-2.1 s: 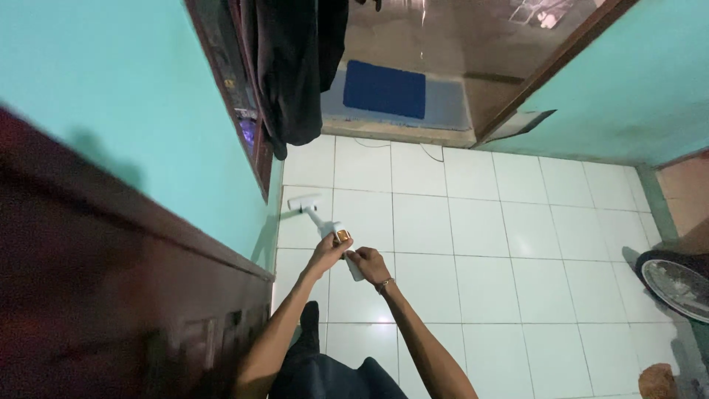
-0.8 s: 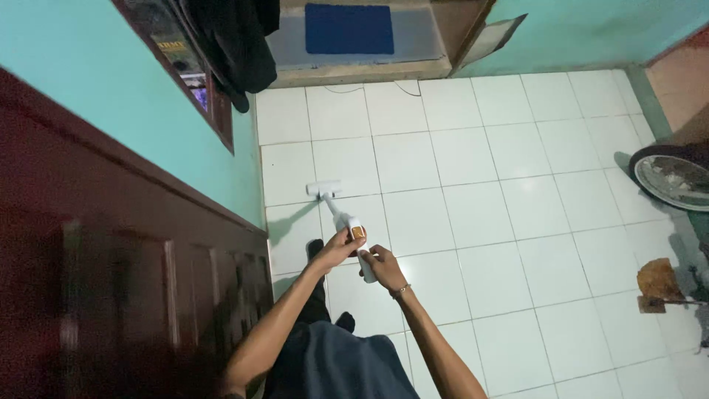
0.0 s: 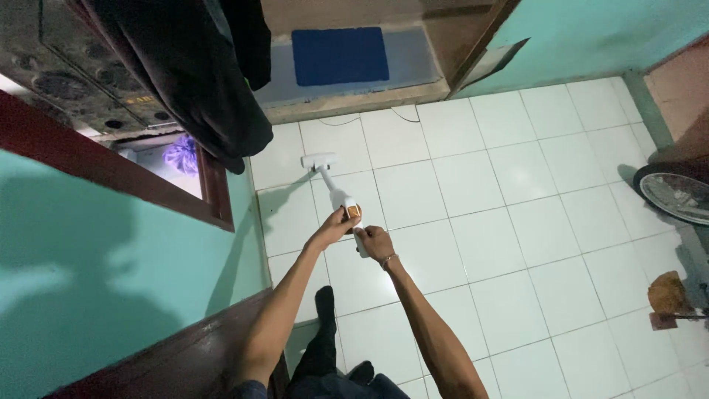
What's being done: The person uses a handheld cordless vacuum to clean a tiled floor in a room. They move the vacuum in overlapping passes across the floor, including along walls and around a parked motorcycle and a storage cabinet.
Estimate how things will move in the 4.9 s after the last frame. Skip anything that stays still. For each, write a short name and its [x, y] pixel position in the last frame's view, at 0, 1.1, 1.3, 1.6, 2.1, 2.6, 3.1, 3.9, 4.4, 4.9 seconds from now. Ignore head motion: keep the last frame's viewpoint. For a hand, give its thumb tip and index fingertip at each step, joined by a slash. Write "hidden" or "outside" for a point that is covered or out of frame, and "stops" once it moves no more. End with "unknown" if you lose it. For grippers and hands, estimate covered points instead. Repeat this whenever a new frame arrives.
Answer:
white cordless stick vacuum: [343, 201] [407, 355] [406, 338] [385, 260] [350, 139] [364, 145] [403, 257] [427, 293] [427, 180] [427, 114]
left hand: [362, 217]/[358, 214] [425, 366]/[419, 356] [423, 345]/[415, 337] [406, 275]/[398, 268] [369, 155]/[362, 156] [384, 160]/[375, 162] [422, 279]/[414, 272] [442, 314]/[434, 307] [443, 200]/[433, 199] [443, 127]/[432, 130]
right hand: [351, 229]/[355, 239] [414, 392]/[412, 394] [411, 373]/[411, 378] [392, 295]/[393, 302] [357, 169]/[360, 182] [372, 176]/[373, 187] [407, 293]/[408, 302] [427, 329]/[424, 338] [429, 212]/[425, 221] [426, 144]/[423, 155]

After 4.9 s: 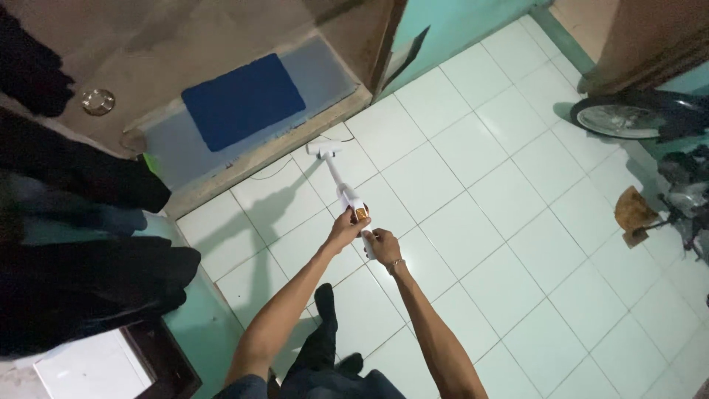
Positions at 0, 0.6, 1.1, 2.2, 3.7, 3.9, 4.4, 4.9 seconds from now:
white cordless stick vacuum: [351, 199] [380, 273] [392, 365] [396, 155] [389, 309] [387, 294] [402, 200] [410, 155]
left hand: [373, 217]/[363, 216] [399, 294]/[392, 287] [409, 388]/[400, 372] [409, 175]/[399, 167] [397, 338]/[391, 324] [396, 318]/[389, 308] [409, 224]/[404, 220] [417, 177]/[407, 175]
right hand: [363, 232]/[364, 239] [383, 312]/[384, 318] outside [393, 185]/[394, 195] [381, 342]/[379, 349] [373, 324]/[370, 331] [393, 228]/[389, 239] [401, 178]/[395, 189]

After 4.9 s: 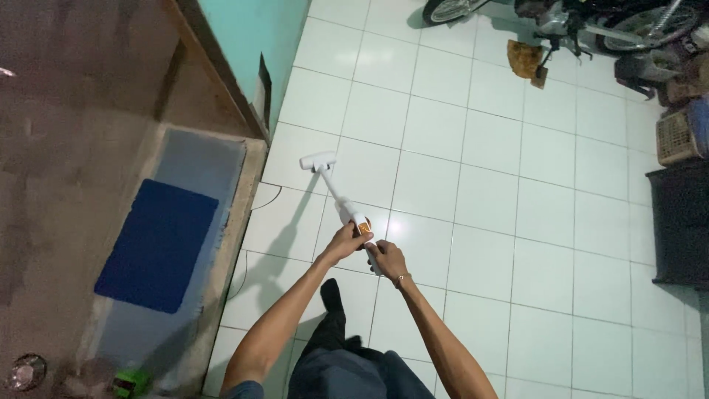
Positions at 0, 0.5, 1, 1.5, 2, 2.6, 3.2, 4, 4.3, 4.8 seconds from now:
white cordless stick vacuum: [354, 217] [340, 265] [320, 302] [322, 185] [350, 86] [336, 146] [318, 209] [361, 66] [374, 30] [374, 57]
left hand: [378, 235]/[367, 233] [361, 282]/[356, 277] [333, 327]/[330, 319] [330, 204]/[331, 202] [359, 100]/[357, 100] [344, 164]/[345, 161] [326, 227]/[329, 222] [367, 79]/[365, 77] [381, 39]/[375, 40] [381, 69]/[381, 71]
right hand: [365, 245]/[368, 253] [344, 294]/[347, 304] [311, 339]/[315, 346] [310, 215]/[314, 225] [338, 105]/[340, 118] [324, 167]/[326, 181] [317, 238]/[318, 249] [355, 85]/[357, 101] [370, 49]/[370, 64] [372, 73]/[372, 88]

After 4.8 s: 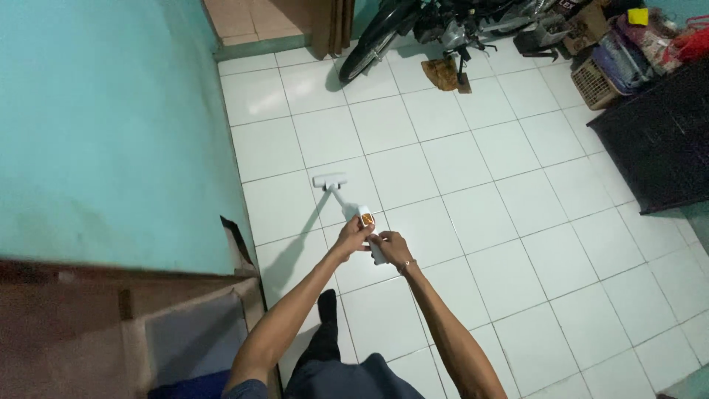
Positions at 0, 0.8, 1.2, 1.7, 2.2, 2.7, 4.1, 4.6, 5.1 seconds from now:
white cordless stick vacuum: [359, 213] [412, 394] [406, 365] [385, 253] [370, 181] [376, 89] [361, 124] [358, 75] [371, 27]
left hand: [374, 224]/[370, 219] outside/[424, 393] [423, 379]/[417, 369] [402, 264]/[396, 260] [385, 191]/[379, 190] [393, 96]/[382, 99] [376, 133]/[372, 137] [370, 78]/[365, 84] [383, 32]/[377, 42]
right hand: [368, 235]/[372, 243] outside [414, 398]/outside [394, 280]/[396, 286] [381, 203]/[384, 212] [387, 111]/[387, 123] [367, 143]/[371, 155] [364, 98]/[365, 111] [381, 41]/[381, 53]

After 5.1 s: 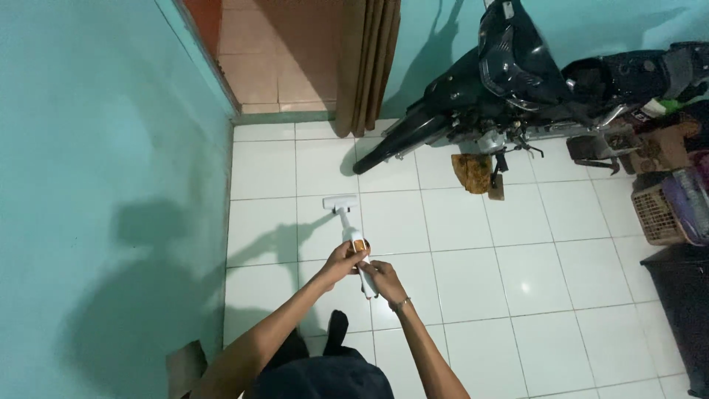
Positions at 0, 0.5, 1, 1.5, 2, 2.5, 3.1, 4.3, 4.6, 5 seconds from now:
white cordless stick vacuum: [354, 236] [343, 178] [325, 108] [314, 143] [292, 232] [278, 215] [267, 119] [243, 241] [234, 254] [225, 206]
left hand: [367, 250]/[363, 247] [356, 189]/[354, 189] [336, 120]/[333, 121] [329, 161]/[328, 161] [308, 247]/[305, 245] [290, 228]/[289, 227] [278, 131]/[277, 133] [260, 251]/[260, 252] [252, 264]/[253, 265] [241, 216]/[243, 213]
right hand: [360, 266]/[359, 275] [348, 202]/[349, 213] [321, 124]/[323, 138] [313, 163]/[314, 177] [294, 257]/[295, 271] [279, 238]/[280, 254] [268, 137]/[270, 153] [256, 266]/[256, 278] [245, 284]/[245, 294] [237, 228]/[239, 241]

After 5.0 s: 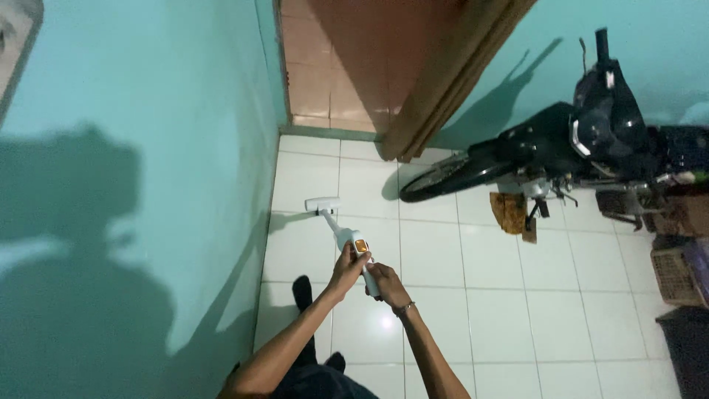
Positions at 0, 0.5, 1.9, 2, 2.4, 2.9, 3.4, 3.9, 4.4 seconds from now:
white cordless stick vacuum: [350, 238] [322, 148] [343, 299] [344, 302] [326, 258] [284, 172] [290, 153] [308, 225] [315, 327]
left hand: [369, 252]/[363, 246] [338, 160]/[332, 161] [366, 308]/[358, 304] [368, 312]/[359, 306] [345, 270]/[337, 266] [297, 184]/[286, 179] [305, 166]/[299, 164] [324, 235]/[317, 234] [331, 337]/[324, 331]
right hand: [365, 265]/[362, 277] [331, 165]/[330, 181] [366, 327]/[362, 340] [368, 333]/[364, 345] [343, 287]/[341, 297] [294, 202]/[295, 214] [299, 177]/[301, 189] [319, 250]/[319, 258] [325, 358]/[325, 368]

